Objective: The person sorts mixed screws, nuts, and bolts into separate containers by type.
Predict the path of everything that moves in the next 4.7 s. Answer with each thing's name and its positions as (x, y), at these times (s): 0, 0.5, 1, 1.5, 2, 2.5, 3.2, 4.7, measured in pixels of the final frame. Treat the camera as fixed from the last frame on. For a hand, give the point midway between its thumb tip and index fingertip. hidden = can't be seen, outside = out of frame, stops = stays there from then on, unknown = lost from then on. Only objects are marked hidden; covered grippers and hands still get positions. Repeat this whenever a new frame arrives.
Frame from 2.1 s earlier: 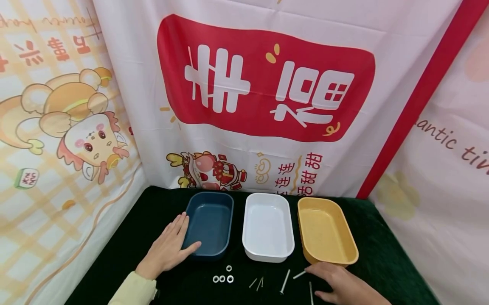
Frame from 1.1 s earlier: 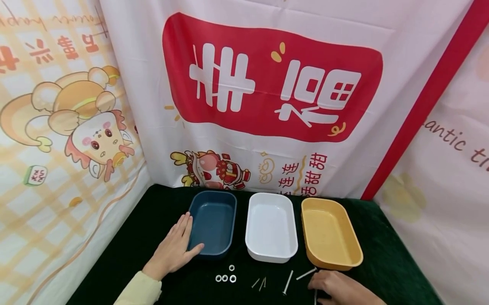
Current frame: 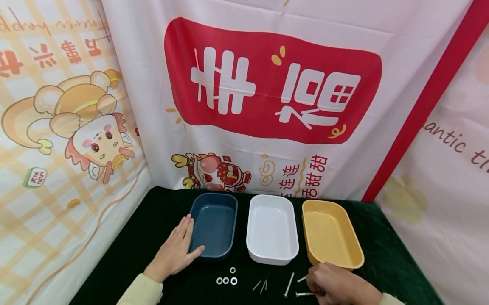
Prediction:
long silver bolt: (306, 294) (296, 272) (280, 246) (258, 225) (239, 214) (222, 214) (221, 248) (221, 248)
right hand: (309, 295) (301, 273) (285, 248) (264, 228) (243, 217) (226, 218) (224, 214) (284, 238)

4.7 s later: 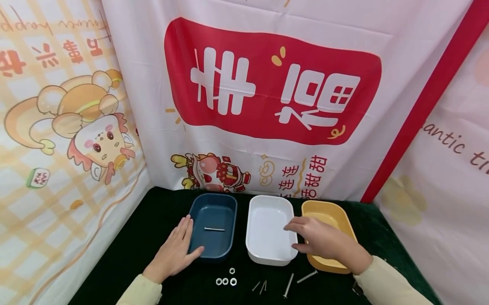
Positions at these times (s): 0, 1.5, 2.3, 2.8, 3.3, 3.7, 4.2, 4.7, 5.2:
long silver bolt: (307, 277) (307, 277) (306, 289) (305, 282) (296, 264) (288, 250) (265, 238) (244, 233) (221, 236)
right hand: (284, 240) (298, 284) (301, 290) (301, 284) (293, 266) (285, 251) (264, 240) (244, 231) (220, 235)

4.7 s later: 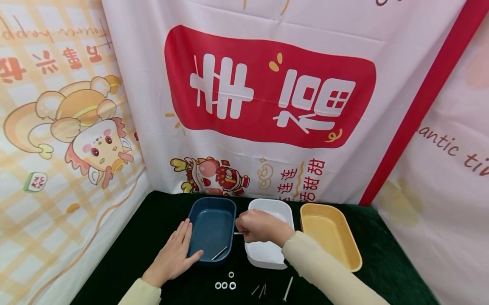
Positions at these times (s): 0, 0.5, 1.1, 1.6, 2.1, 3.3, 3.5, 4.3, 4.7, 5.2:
long silver bolt: (241, 233) (220, 236) (216, 245) stops
long silver bolt: (288, 289) (288, 289) (288, 289) (288, 289) (288, 289) (288, 289) (288, 289) (291, 294) (288, 288) (283, 267)
right hand: (243, 234) (219, 237) (217, 233) (239, 236) (257, 257) (283, 287) (282, 287) (288, 297) (286, 290) (281, 270)

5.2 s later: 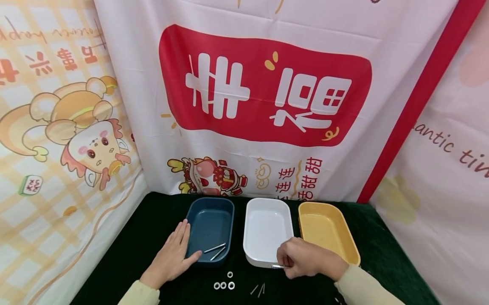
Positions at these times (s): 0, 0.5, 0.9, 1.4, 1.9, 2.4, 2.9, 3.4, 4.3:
long silver bolt: (280, 266) (266, 249) (252, 239) (237, 231) (220, 229) (211, 228) (218, 221) stops
right hand: (279, 269) (266, 252) (254, 242) (238, 233) (221, 231) (209, 228) (219, 219) (237, 223) (276, 232)

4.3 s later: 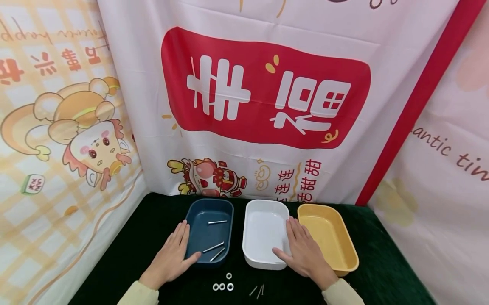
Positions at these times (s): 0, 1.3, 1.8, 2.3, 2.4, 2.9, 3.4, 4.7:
silver hex nut: (215, 286) (215, 286) (215, 286) (215, 286) (215, 286) (215, 286) (215, 287) (229, 273)

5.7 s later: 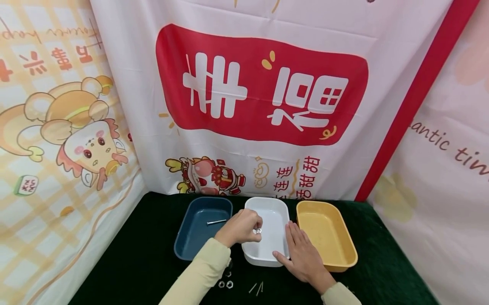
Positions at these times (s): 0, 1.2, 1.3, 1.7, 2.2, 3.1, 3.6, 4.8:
silver hex nut: (221, 285) (221, 285) (221, 285) (221, 285) (221, 285) (221, 285) (222, 286) (229, 278)
left hand: (255, 233) (246, 232) (244, 234) (236, 251) (223, 276) (219, 289) (220, 288) (225, 279)

